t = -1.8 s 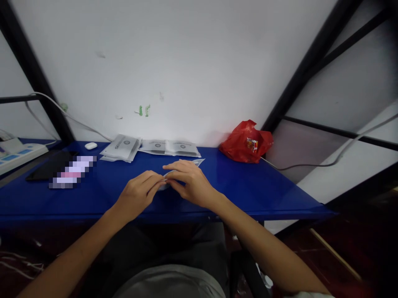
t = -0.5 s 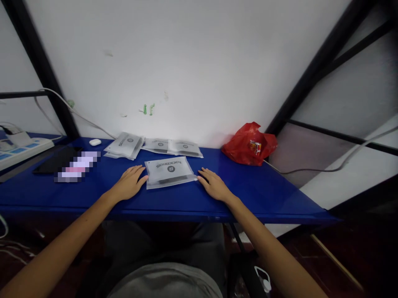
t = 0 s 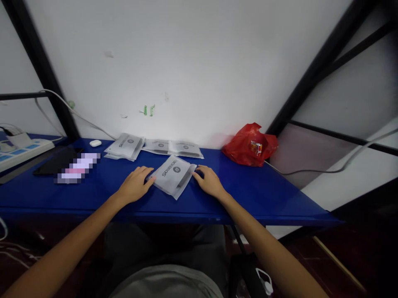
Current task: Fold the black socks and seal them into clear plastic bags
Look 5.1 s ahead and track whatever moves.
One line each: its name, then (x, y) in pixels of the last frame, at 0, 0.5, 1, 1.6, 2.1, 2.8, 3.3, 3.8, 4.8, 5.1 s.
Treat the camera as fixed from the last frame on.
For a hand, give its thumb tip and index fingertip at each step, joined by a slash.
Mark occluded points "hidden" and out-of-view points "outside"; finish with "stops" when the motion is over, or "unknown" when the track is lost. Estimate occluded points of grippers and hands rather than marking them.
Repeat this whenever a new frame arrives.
frosted plastic bag with logo: (174, 175) (172, 175) (154, 178) (113, 179) (102, 185) (99, 178) stops
frosted plastic bag with logo: (186, 149) (186, 149) (186, 149) (186, 149) (186, 149) (186, 149) (184, 148) (181, 156) (167, 167) (163, 167)
left hand: (155, 177)/(155, 170) (150, 177)/(150, 182) (131, 182)/(132, 186) (132, 181)/(131, 169) (128, 182)/(122, 172) (137, 173)/(134, 162) (163, 173)/(159, 167) (159, 169)/(165, 162) (149, 172)/(153, 174) (172, 182)/(175, 178)
right hand: (193, 173)/(193, 171) (190, 170)/(189, 173) (176, 170)/(175, 172) (148, 171)/(147, 171) (157, 171)/(155, 171) (172, 162)/(171, 156) (186, 156)/(184, 152) (184, 167)/(181, 166) (190, 179)/(188, 179) (187, 181)/(183, 181)

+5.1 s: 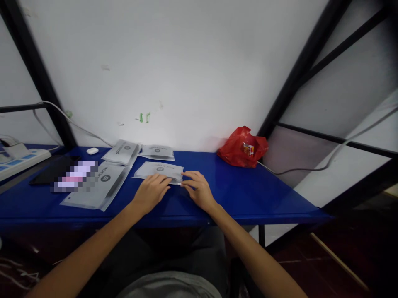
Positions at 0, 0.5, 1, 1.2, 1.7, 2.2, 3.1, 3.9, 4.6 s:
frosted plastic bag with logo: (159, 171) (160, 171) (175, 171) (174, 175) (171, 184) (177, 186) (167, 183) (121, 170) (121, 172)
left hand: (168, 186)/(171, 181) (180, 183)/(179, 186) (151, 177)/(149, 180) (160, 190)/(157, 192) (174, 174)/(172, 171) (165, 172)/(163, 168) (141, 165)/(145, 165) (160, 170)/(159, 166) (164, 173)/(162, 169)
right hand: (182, 184)/(179, 185) (185, 182)/(180, 183) (202, 175)/(197, 176) (203, 171)/(199, 172) (190, 184)/(189, 182) (184, 184)/(183, 177) (196, 180)/(196, 182) (198, 171)/(197, 172) (204, 176)/(206, 170)

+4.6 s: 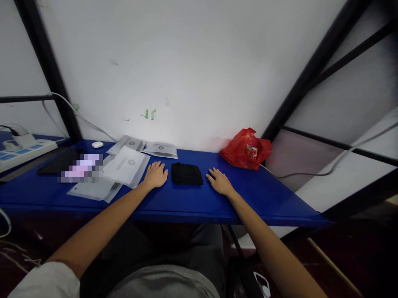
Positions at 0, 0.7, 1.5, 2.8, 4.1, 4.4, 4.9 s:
black sock fabric: (187, 174) (186, 175) (177, 177) (185, 181) (187, 176) (188, 175) (186, 180)
left hand: (167, 170)/(165, 166) (205, 188)/(197, 180) (186, 177)/(185, 178) (156, 163)/(156, 157) (166, 165)/(166, 164) (168, 162)/(167, 165) (172, 186)/(170, 178)
right hand: (206, 175)/(208, 170) (207, 176)/(209, 170) (207, 175)/(209, 170) (218, 183)/(212, 180) (204, 169)/(199, 167) (211, 171)/(209, 172) (197, 187)/(196, 178)

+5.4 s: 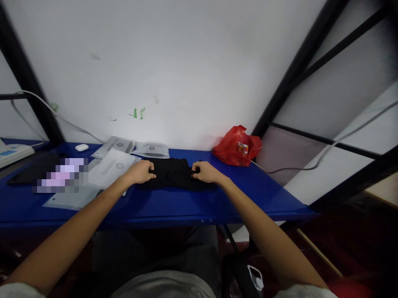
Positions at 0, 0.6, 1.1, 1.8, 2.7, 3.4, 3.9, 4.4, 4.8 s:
left hand: (155, 176)/(152, 174) (163, 177)/(155, 168) (160, 174)/(155, 165) (167, 194)/(160, 176) (160, 184)/(156, 173) (159, 183)/(156, 173) (155, 200)/(155, 190) (137, 196)/(144, 195) (139, 189)/(141, 189)
right hand: (194, 176)/(194, 175) (191, 179)/(192, 171) (191, 177)/(193, 169) (192, 190)/(195, 174) (193, 180)/(193, 173) (194, 180)/(194, 174) (195, 197)/(194, 189) (203, 192)/(196, 188) (204, 191)/(201, 194)

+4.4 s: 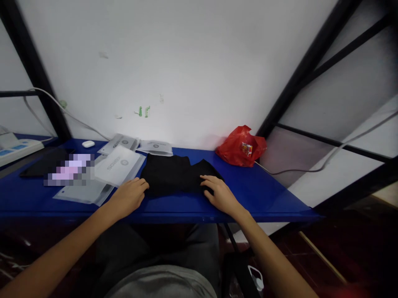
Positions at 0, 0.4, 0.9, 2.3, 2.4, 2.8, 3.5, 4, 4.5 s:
black sock fabric: (180, 175) (179, 179) (178, 177) (179, 177) (178, 177) (179, 177) (185, 185) (184, 186) (169, 179)
left hand: (142, 192)/(148, 192) (144, 185)/(146, 186) (148, 172)/(150, 167) (151, 163)/(152, 158) (159, 172)/(159, 163) (162, 180)/(159, 169) (162, 191)/(154, 182) (156, 191)/(153, 185) (138, 154)/(134, 152)
right hand: (206, 191)/(199, 186) (207, 190)/(204, 192) (200, 177)/(199, 172) (204, 165)/(201, 159) (192, 173)/(190, 164) (188, 181)/(189, 172) (212, 175)/(211, 167) (213, 175)/(211, 170) (204, 173)/(202, 171)

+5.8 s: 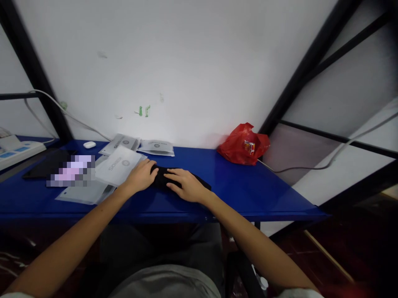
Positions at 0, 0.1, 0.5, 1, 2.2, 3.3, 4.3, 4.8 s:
frosted plastic bag with logo: (120, 166) (120, 166) (120, 166) (120, 166) (120, 166) (120, 166) (111, 165) (167, 171)
black sock fabric: (172, 180) (172, 179) (174, 179) (176, 179) (175, 179) (173, 181) (181, 176) (210, 180)
left hand: (158, 168)/(157, 166) (155, 170)/(150, 168) (160, 174)/(150, 180) (152, 169)/(150, 163) (168, 171)/(172, 169) (166, 177)/(168, 171) (134, 175)/(137, 177) (163, 175)/(168, 177)
right hand: (168, 185)/(162, 177) (169, 184)/(164, 177) (174, 184)/(169, 178) (195, 173)/(191, 169) (184, 183)/(178, 176) (181, 188)/(177, 181) (173, 178)/(172, 171) (203, 175)/(199, 169)

